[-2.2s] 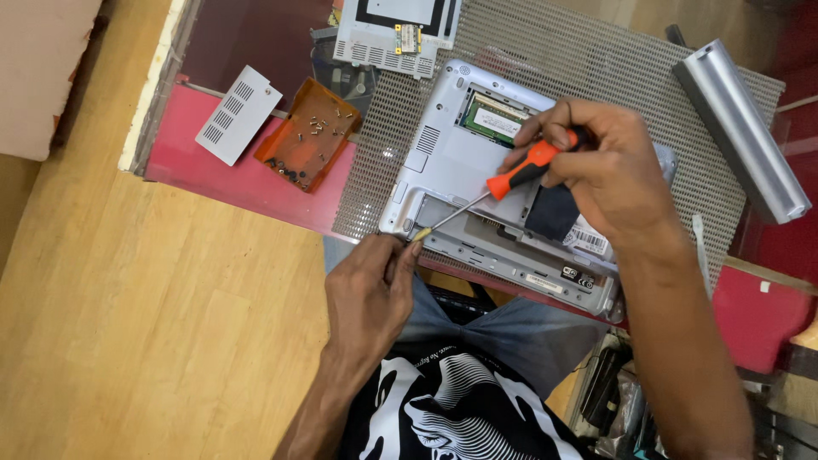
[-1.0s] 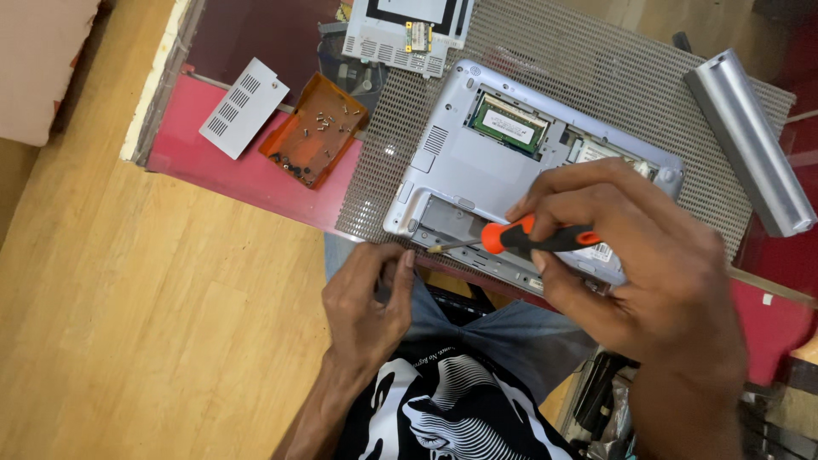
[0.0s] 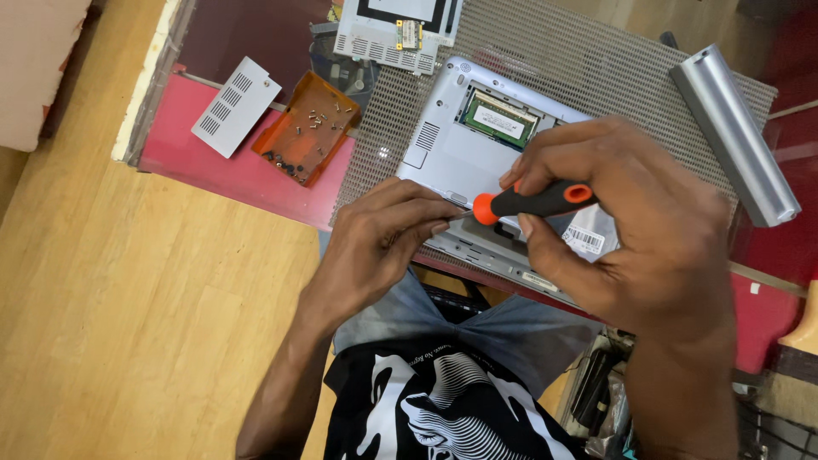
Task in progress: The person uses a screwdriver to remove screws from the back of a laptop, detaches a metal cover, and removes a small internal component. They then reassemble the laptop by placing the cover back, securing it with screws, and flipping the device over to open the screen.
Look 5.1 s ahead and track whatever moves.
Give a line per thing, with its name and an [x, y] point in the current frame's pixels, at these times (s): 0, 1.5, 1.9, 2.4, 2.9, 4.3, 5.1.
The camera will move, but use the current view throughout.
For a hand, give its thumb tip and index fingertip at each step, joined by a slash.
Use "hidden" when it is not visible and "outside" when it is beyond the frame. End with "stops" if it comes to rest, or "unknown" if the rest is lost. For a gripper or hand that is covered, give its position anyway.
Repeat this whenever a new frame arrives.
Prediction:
orange and black screwdriver: [496, 207] [466, 217] [507, 210] [661, 320] [718, 353] [502, 178] [643, 127]
brown and silver Toshiba laptop: [514, 181] [514, 181] [514, 181] [535, 189] [533, 194] [524, 188] [541, 172]
left hand: [446, 221]/[462, 213] [460, 228]/[456, 226] [463, 227]/[469, 208] [397, 246]/[434, 231] [378, 233]/[406, 225] [405, 239]/[425, 271] [406, 251]/[400, 240]
right hand: [522, 198]/[530, 189] [474, 235]/[481, 181] [530, 208]/[545, 175] [716, 332]/[708, 307] [793, 342]/[750, 323] [518, 149]/[536, 141] [724, 98]/[723, 52]

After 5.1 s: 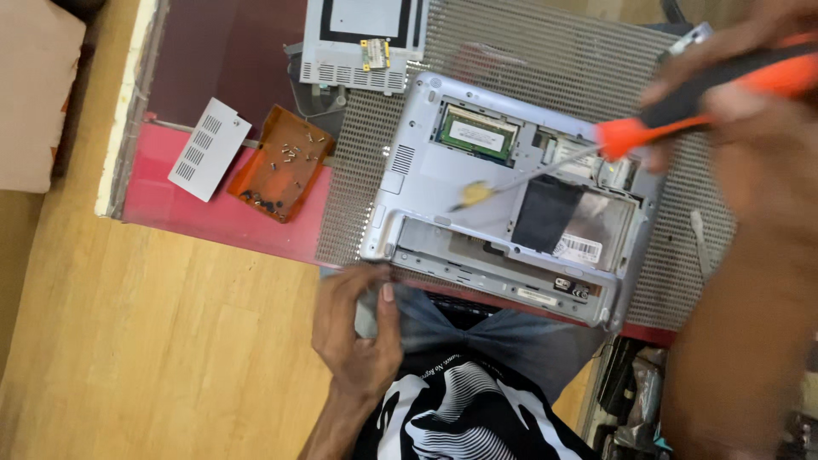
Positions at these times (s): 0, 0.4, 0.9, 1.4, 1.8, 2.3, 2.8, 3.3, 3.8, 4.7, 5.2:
orange and black screwdriver: [626, 135] [790, 142] [703, 139] [789, 9] [752, 7] [710, 44] [707, 54] [720, 119] [743, 130] [654, 324] [632, 330]
brown and silver Toshiba laptop: [514, 202] [516, 194] [519, 191] [524, 190] [536, 179] [541, 176] [538, 180] [523, 185] [496, 211] [526, 206] [519, 206]
left hand: [388, 286]/[382, 275] [418, 284]/[396, 259] [412, 295]/[373, 245] [415, 291]/[378, 247] [428, 274]/[431, 266] [435, 263]/[438, 262] [435, 259]/[433, 267] [418, 278]/[370, 236] [390, 261]/[352, 248] [388, 265]/[343, 248] [390, 260]/[350, 239]
right hand: [709, 103]/[707, 48] outside/[792, 63] [685, 49]/[671, 62] outside/[804, 9] [702, 42]/outside [676, 48]/[714, 38] [671, 55]/[718, 61] [721, 67]/[711, 59] [702, 132]/[714, 209] [597, 339]/[631, 286] [587, 327]/[612, 274]

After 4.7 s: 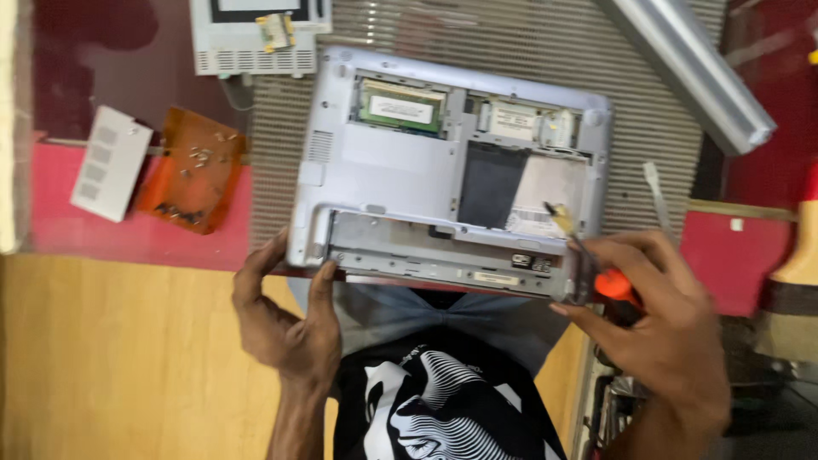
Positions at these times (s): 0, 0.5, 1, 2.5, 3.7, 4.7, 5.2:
orange and black screwdriver: [611, 282] [590, 292] [695, 271] [768, 152] [645, 119] [679, 195] [676, 202]
brown and silver Toshiba laptop: [450, 176] [446, 176] [450, 181] [497, 238] [486, 214] [478, 210] [469, 216]
long copper-colored hinge cover: hidden hidden hidden [529, 132] [492, 103] [484, 104] [471, 76]
left hand: [325, 259]/[270, 248] [318, 255]/[265, 239] [262, 273]/[233, 210] [321, 177]/[315, 142] [391, 118]/[363, 72] [454, 98]/[450, 102] [438, 79]/[443, 61]
right hand: [556, 305]/[585, 245] [547, 294]/[563, 236] [595, 292]/[615, 207] [692, 160]/[686, 137] [597, 130]/[624, 122] [635, 181]/[636, 177] [633, 191]/[630, 184]

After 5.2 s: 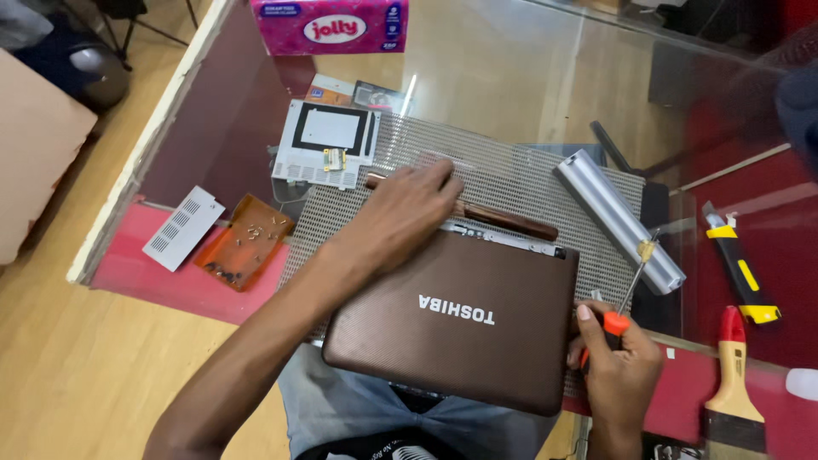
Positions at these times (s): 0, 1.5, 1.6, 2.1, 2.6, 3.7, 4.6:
orange and black screwdriver: [616, 325] [592, 380] [592, 377] [612, 363] [609, 372] [570, 425] outside
brown and silver Toshiba laptop: [455, 313] [459, 307] [462, 302] [465, 297] [468, 309] [518, 277] [418, 303]
long copper-colored hinge cover: [465, 210] [173, 200] stops
left hand: [443, 208]/[448, 197] [372, 351]/[361, 293] [399, 386]/[386, 301] [399, 380]/[363, 298] [384, 310]/[354, 257] [438, 143]/[435, 128] [394, 184]/[390, 161]
right hand: [583, 310]/[582, 305] [568, 377]/[580, 351] [566, 378]/[585, 357] [576, 362]/[586, 346] [561, 378]/[579, 347] [509, 409]/[522, 426] outside/[444, 430]

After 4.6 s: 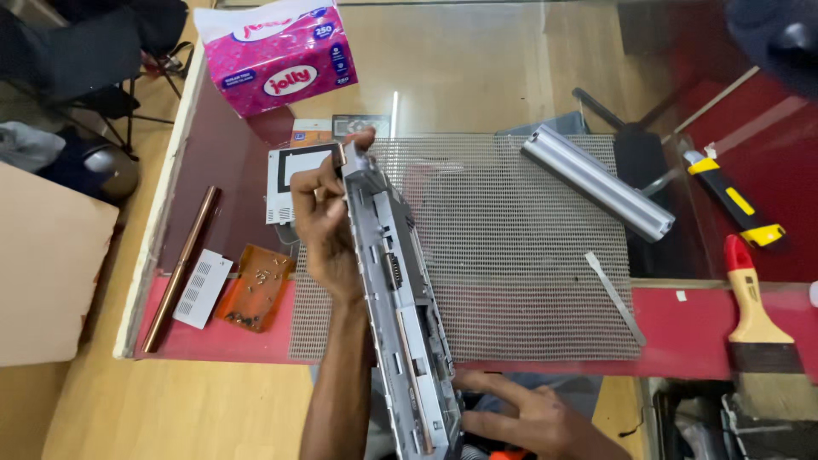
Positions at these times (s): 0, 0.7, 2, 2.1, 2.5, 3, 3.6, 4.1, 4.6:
orange and black screwdriver: [509, 454] [529, 383] [485, 179] [486, 177] [485, 181] [487, 175] [481, 182] [479, 184] [604, 170]
brown and silver Toshiba laptop: [399, 307] [387, 310] [397, 284] [398, 282] [399, 281] [401, 281] [397, 273] [385, 262] [370, 283]
left hand: [345, 209]/[337, 190] [333, 201]/[320, 194] [330, 199]/[336, 200] [334, 198]/[339, 193] [331, 196]/[341, 193] [341, 194]/[347, 199] [332, 190]/[346, 195] [321, 193]/[339, 197] [326, 194]/[337, 136]
right hand: outside/[460, 419] [531, 448]/[504, 358] [513, 205]/[508, 152] [532, 174]/[509, 148] [500, 201]/[520, 176] [506, 181]/[520, 165] [510, 193]/[510, 167] [498, 196]/[512, 182] [608, 218]/[609, 182]

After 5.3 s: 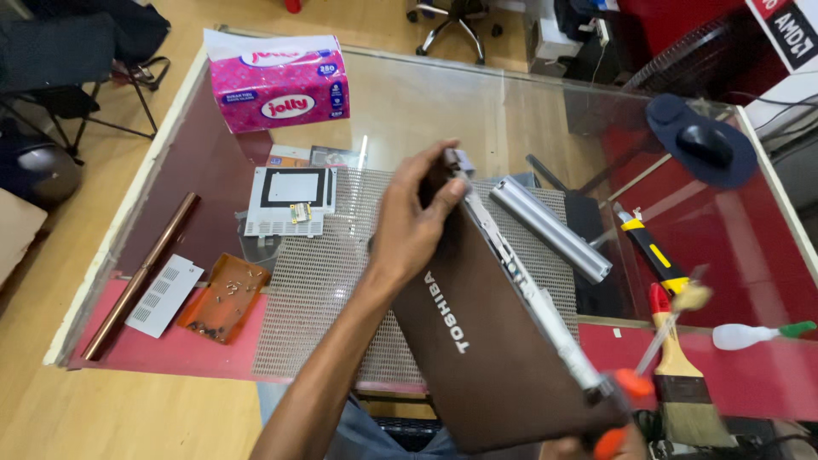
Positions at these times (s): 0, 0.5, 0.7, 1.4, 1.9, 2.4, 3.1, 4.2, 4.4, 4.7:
orange and black screwdriver: [571, 238] [576, 253] [554, 251] [651, 339] [502, 454] [480, 438] [478, 424] [511, 419] [528, 380] [529, 365]
brown and silver Toshiba laptop: [492, 319] [431, 314] [427, 308] [435, 307] [436, 300] [439, 295] [437, 252] [431, 243] stops
left hand: [464, 178]/[453, 135] [363, 225]/[325, 207] [365, 227]/[326, 213] [428, 390]/[456, 302] [439, 378]/[442, 328] [433, 349]/[450, 316] [440, 134]/[415, 138] [411, 261]/[420, 245] [407, 256]/[415, 247] [404, 257]/[417, 247]

